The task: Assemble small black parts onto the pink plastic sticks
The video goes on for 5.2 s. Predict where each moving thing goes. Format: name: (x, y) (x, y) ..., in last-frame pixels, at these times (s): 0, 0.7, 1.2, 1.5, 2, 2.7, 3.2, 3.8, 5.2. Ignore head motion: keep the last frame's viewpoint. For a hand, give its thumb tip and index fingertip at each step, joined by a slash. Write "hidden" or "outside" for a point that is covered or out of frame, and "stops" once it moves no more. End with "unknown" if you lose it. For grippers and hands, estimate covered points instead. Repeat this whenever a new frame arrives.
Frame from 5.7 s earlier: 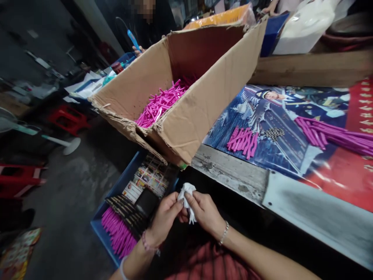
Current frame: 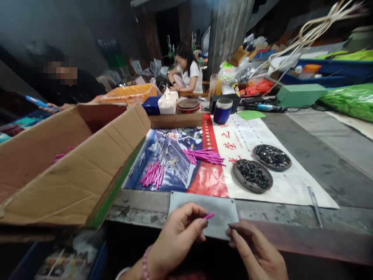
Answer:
pink plastic stick: (208, 217) (214, 241) (218, 238) (216, 237) (216, 237) (211, 240) (204, 247) (201, 252) hidden
small black part: hidden hidden hidden hidden hidden (217, 237) (209, 243) hidden hidden
left hand: (208, 218)/(210, 220) (212, 233)/(214, 244) (217, 236)/(221, 249) (216, 235)/(219, 249) (215, 234)/(218, 247) (210, 239)/(213, 249) (201, 247)/(207, 256) (195, 255)/(203, 255) (196, 250)/(200, 257)
right hand: (233, 236)/(228, 231) (225, 225)/(221, 224) (241, 213)/(237, 210) (257, 189)/(255, 185) (254, 187)/(253, 189) (222, 243)/(219, 241) (214, 253)/(208, 240) (210, 246)/(206, 233) (205, 250)/(203, 256)

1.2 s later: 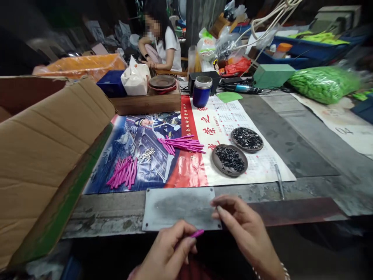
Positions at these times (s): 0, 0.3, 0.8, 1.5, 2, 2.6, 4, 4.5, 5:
pink plastic stick: (196, 234) (195, 233) (195, 233) (189, 240) (181, 250) (179, 255) hidden hidden (178, 255)
small black part: hidden hidden hidden (196, 236) (188, 243) hidden hidden hidden hidden
left hand: (196, 235)/(200, 244) (195, 233)/(198, 243) (193, 232)/(197, 242) (188, 241)/(192, 248) (178, 253)/(185, 257) (172, 261)/(181, 257) (174, 255)/(179, 258) (170, 256)/(175, 260) (168, 254)/(174, 258)
right hand: (220, 206)/(216, 202) (235, 176)/(232, 171) (231, 174)/(230, 175) (200, 242)/(198, 240) (192, 254)/(186, 242) (188, 246)/(184, 233) (184, 252)/(181, 259) (185, 259)/(171, 257) (183, 263)/(178, 256)

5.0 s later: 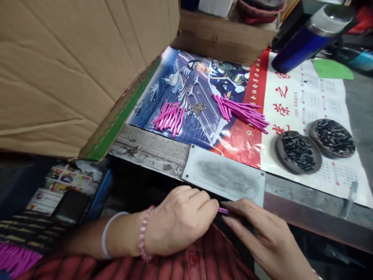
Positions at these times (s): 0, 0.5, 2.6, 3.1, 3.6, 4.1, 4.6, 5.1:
pink plastic stick: (222, 211) (222, 211) hidden hidden (269, 218) (253, 203) (239, 195) (240, 199)
small black part: hidden hidden hidden hidden (272, 212) (256, 198) (242, 190) (242, 195)
right hand: (226, 219)/(220, 211) (228, 211)/(231, 225) (231, 165)/(229, 170) unknown

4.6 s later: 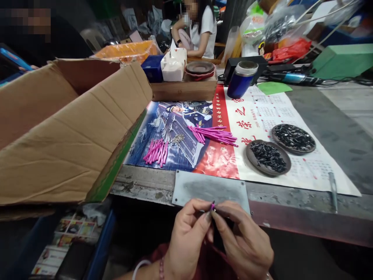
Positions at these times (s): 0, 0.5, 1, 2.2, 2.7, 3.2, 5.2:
pink plastic stick: (212, 208) (215, 212) (220, 218) hidden hidden (227, 225) (209, 217)
small black part: (213, 203) (217, 209) (221, 215) hidden hidden hidden (212, 214)
left hand: (213, 213)/(213, 209) (210, 219)/(216, 219) (213, 223)/(220, 227) unknown
right hand: (218, 211)/(214, 211) (218, 216)/(217, 213) (219, 223)/(221, 220) unknown

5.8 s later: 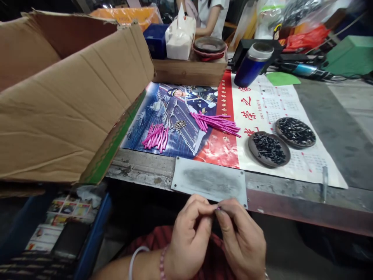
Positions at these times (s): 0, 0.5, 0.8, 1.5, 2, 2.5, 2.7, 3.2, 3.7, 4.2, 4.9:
pink plastic stick: (218, 208) (215, 208) (213, 207) hidden hidden hidden (216, 214) (214, 213) (215, 213) (218, 236) (217, 232)
small black part: (215, 203) (217, 205) hidden hidden hidden hidden (218, 211) (219, 218) (219, 225) (220, 233) hidden
left hand: (209, 213)/(218, 215) (206, 214)/(215, 214) (205, 214)/(213, 215) (208, 220)/(212, 226) (207, 217)/(214, 220) (210, 218)/(215, 221) (209, 219)/(215, 220) (206, 219)/(212, 221) (207, 219)/(213, 223) (208, 241)/(217, 245) (207, 233)/(213, 239)
right hand: (219, 210)/(215, 219) (214, 214)/(212, 215) (213, 212)/(209, 215) (218, 213)/(213, 219) (213, 208)/(212, 225) (218, 208)/(215, 227) (214, 212)/(212, 225) (210, 212)/(208, 230) (214, 214)/(210, 226) (216, 235)/(212, 237) (215, 225)/(210, 232)

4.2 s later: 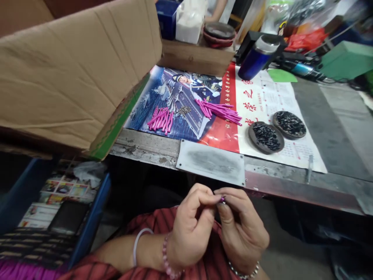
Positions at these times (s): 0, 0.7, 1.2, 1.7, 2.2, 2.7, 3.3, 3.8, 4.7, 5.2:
pink plastic stick: (222, 200) (221, 197) (221, 196) (213, 190) (213, 186) hidden hidden (212, 189) (221, 187) (220, 186)
small black part: (224, 198) hidden hidden (215, 187) hidden hidden hidden hidden hidden hidden
left hand: (213, 204)/(222, 205) (211, 199)/(217, 202) (213, 198)/(220, 199) (208, 193)/(214, 193) (209, 192)/(214, 191) (207, 193)/(213, 195) (208, 194)/(215, 194) (206, 192)/(212, 192) (213, 192)/(217, 191) (212, 190)/(215, 190)
right hand: (219, 202)/(217, 201) (218, 193)/(213, 199) (228, 195)/(216, 209) (212, 197)/(214, 189) (215, 192)/(213, 190) (214, 191)/(211, 197) (216, 184)/(212, 203) (230, 181)/(217, 208) (230, 183)/(223, 199) (221, 180)/(222, 199)

